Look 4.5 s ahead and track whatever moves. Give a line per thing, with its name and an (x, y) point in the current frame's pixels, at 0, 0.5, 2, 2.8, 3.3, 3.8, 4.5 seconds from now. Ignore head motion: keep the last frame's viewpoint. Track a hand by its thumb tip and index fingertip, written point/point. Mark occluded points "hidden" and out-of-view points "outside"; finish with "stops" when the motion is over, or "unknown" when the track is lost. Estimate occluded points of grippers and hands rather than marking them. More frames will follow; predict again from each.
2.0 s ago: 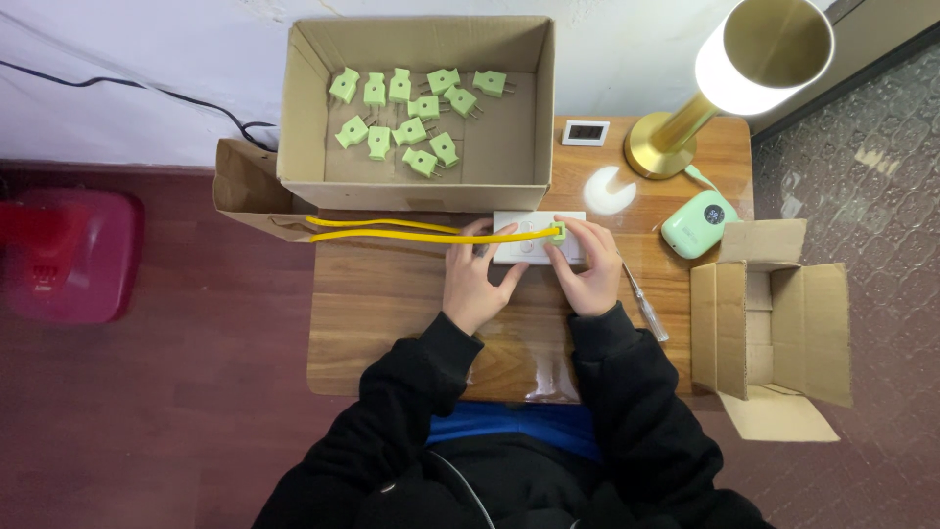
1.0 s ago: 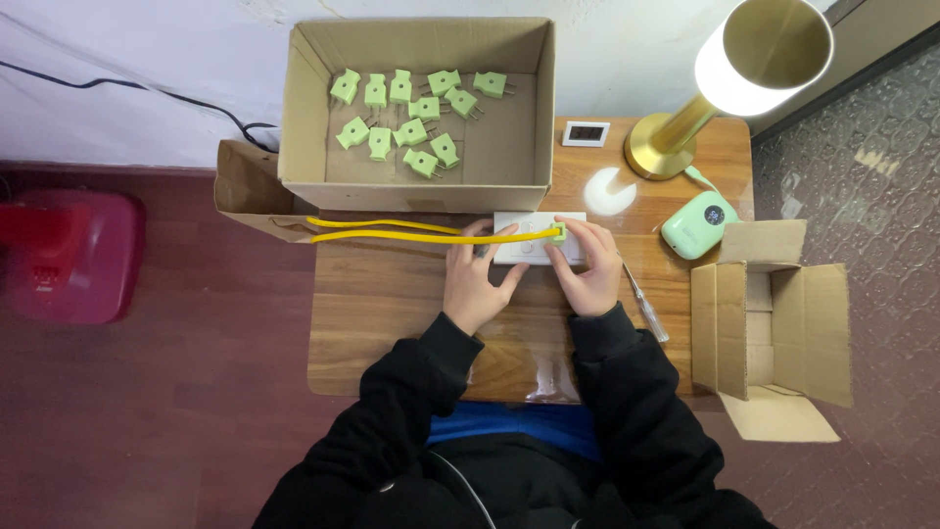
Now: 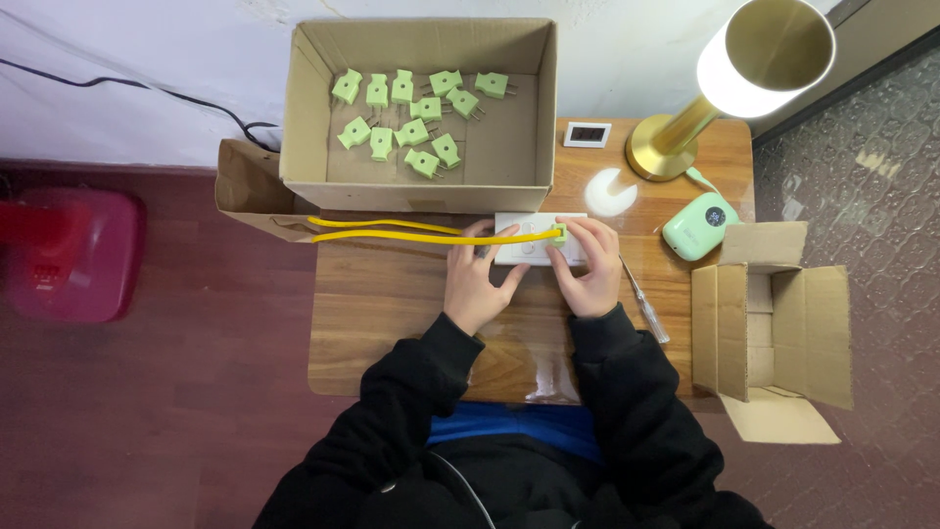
right hand: (549, 246)/(561, 221) (550, 301)/(541, 298) (549, 247)/(561, 221) stops

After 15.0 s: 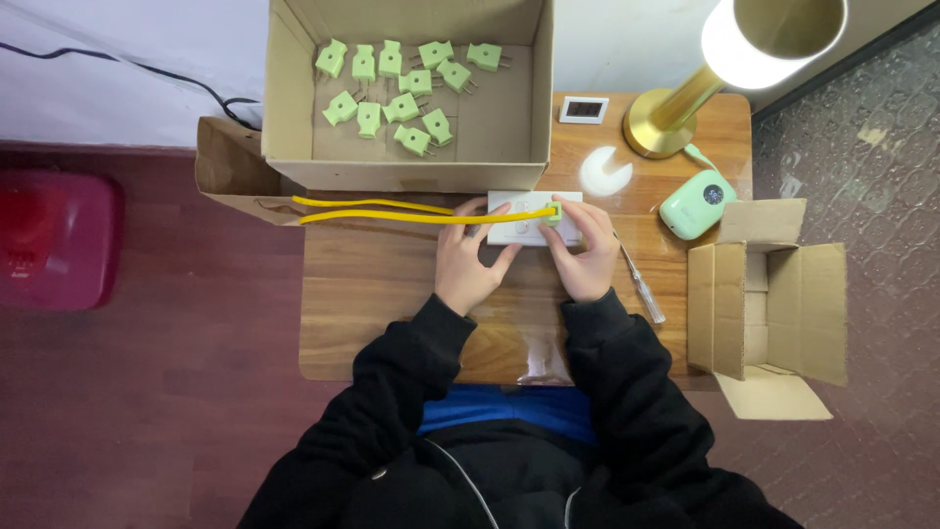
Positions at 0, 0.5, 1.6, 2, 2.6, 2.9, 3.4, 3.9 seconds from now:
left hand: (519, 247)/(509, 205) (520, 247)/(510, 205) (520, 246)/(523, 216) (520, 246)/(522, 217) (519, 245)/(525, 223) (520, 247)/(531, 226) (521, 245)/(512, 201) (521, 245)/(507, 199)

